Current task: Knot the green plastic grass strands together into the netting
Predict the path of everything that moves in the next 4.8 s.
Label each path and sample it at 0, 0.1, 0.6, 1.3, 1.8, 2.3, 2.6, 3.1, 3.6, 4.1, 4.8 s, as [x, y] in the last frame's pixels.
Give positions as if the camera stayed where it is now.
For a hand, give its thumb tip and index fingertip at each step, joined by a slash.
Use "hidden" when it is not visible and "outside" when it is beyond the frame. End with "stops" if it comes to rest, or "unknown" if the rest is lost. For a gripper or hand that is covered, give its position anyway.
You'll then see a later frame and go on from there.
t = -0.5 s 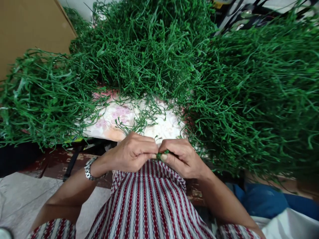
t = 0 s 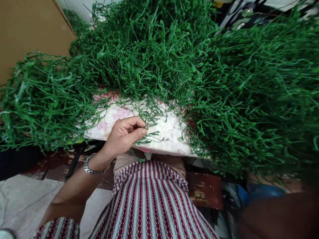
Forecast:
small bunch of green plastic grass strands: [148, 135] [151, 129] [160, 137] [143, 154] [156, 138] [156, 144] [161, 147] [171, 195] [169, 164] [165, 157] [209, 175]
left hand: [147, 130]/[144, 133] [151, 128]/[146, 129] [160, 133]/[158, 135] [140, 111]/[136, 115] [159, 127]/[158, 128] [148, 145]/[152, 148] [155, 147]/[160, 149] [150, 176]/[154, 193] [161, 158]/[160, 165] [155, 155]/[153, 161] [141, 158]/[136, 168]

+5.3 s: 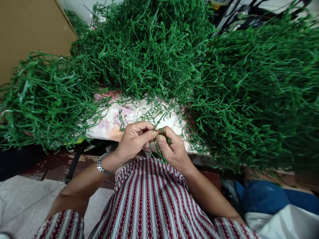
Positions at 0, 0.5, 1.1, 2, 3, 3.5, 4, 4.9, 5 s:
small bunch of green plastic grass strands: [161, 136] [160, 139] [156, 148] [168, 135] [162, 138] hidden hidden hidden hidden
small bunch of green plastic grass strands: hidden hidden hidden hidden hidden hidden [138, 136] [165, 120] [162, 123]
left hand: [158, 131]/[154, 135] [157, 133]/[153, 135] [156, 140]/[150, 143] [158, 129]/[154, 132] [157, 126]/[154, 128] [161, 131]/[160, 136] [174, 153]/[175, 155] [161, 150]/[166, 152] [153, 139]/[155, 142]
right hand: [158, 136]/[159, 141] [154, 142]/[157, 148] [155, 155]/[153, 158] [164, 137]/[161, 140] [157, 140]/[155, 140] unknown

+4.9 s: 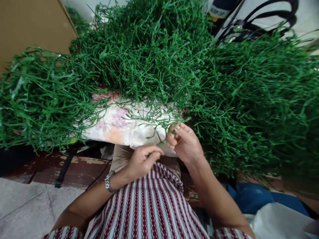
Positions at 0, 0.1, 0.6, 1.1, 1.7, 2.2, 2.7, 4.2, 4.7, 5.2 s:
small bunch of green plastic grass strands: [164, 124] [161, 126] [156, 140] [144, 132] [153, 133] [155, 133] [158, 135] [156, 170] [155, 176] [138, 154]
left hand: [159, 153]/[164, 156] [151, 142]/[154, 145] [153, 130]/[150, 132] [144, 124]/[139, 125] [153, 135]/[149, 130] [151, 139]/[149, 137] [149, 138]/[150, 137] [144, 165]/[140, 170] [145, 173]/[141, 178] [147, 154]/[143, 154]
right hand: [174, 126]/[174, 130] [173, 130]/[173, 133] [161, 143]/[162, 145] [165, 144]/[160, 141] [153, 140]/[152, 130] [152, 141]/[151, 138] [153, 141]/[153, 140] [150, 165]/[153, 169] [154, 177]/[155, 178] [163, 145]/[160, 150]

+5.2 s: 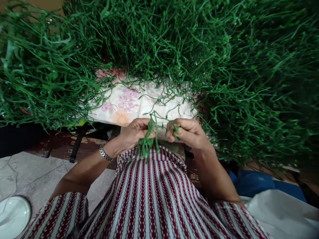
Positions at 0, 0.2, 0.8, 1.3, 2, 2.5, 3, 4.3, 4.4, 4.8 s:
small bunch of green plastic grass strands: [149, 138] [151, 132] [158, 124] [160, 123] [158, 130] [159, 142] [158, 133] [220, 124] [205, 124] [167, 121]
left hand: [159, 138]/[153, 138] [158, 120]/[152, 121] [160, 114]/[157, 116] [162, 123]/[155, 122] [160, 135]/[154, 137] [156, 146]/[153, 147] [159, 126]/[154, 130] [161, 124]/[156, 128] [162, 127]/[159, 131] [158, 130]/[161, 131]
right hand: [178, 130]/[172, 135] [162, 129]/[158, 122] [156, 126]/[156, 125] [162, 123]/[162, 121] [159, 135]/[158, 137] [168, 143]/[162, 144] [162, 135]/[159, 127] [210, 125]/[200, 125] unknown

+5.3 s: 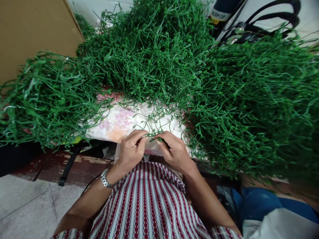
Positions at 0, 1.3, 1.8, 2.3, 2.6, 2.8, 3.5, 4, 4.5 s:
small bunch of green plastic grass strands: [155, 137] [162, 151] [165, 159] [168, 140] [158, 147] [158, 153] [151, 171] [153, 157] [182, 153]
left hand: [146, 138]/[149, 134] [155, 151]/[156, 153] [142, 159]/[143, 165] [150, 145]/[151, 147] [149, 145]/[149, 150] [148, 149]/[146, 155] [148, 170]/[134, 177] [142, 157]/[134, 164] [137, 161]/[122, 168]
right hand: [158, 142]/[154, 139] [157, 153]/[158, 149] [164, 160]/[161, 160] [163, 141]/[160, 141] [151, 152]/[150, 147] [155, 152]/[153, 154] [162, 166]/[152, 170] [150, 158]/[146, 157] [173, 151]/[170, 155]

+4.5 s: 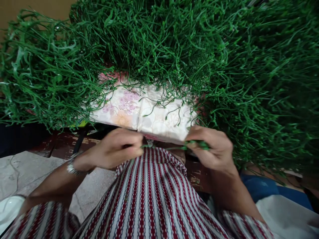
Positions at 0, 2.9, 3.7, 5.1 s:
small bunch of green plastic grass strands: hidden [169, 113] [190, 115] [246, 144]
left hand: [146, 150]/[131, 156] [116, 110]/[124, 101] [167, 123]/[167, 128] [286, 138]/[284, 142]
right hand: [187, 141]/[183, 145] [172, 125]/[167, 121] [199, 118]/[195, 113] [244, 134]/[243, 123]

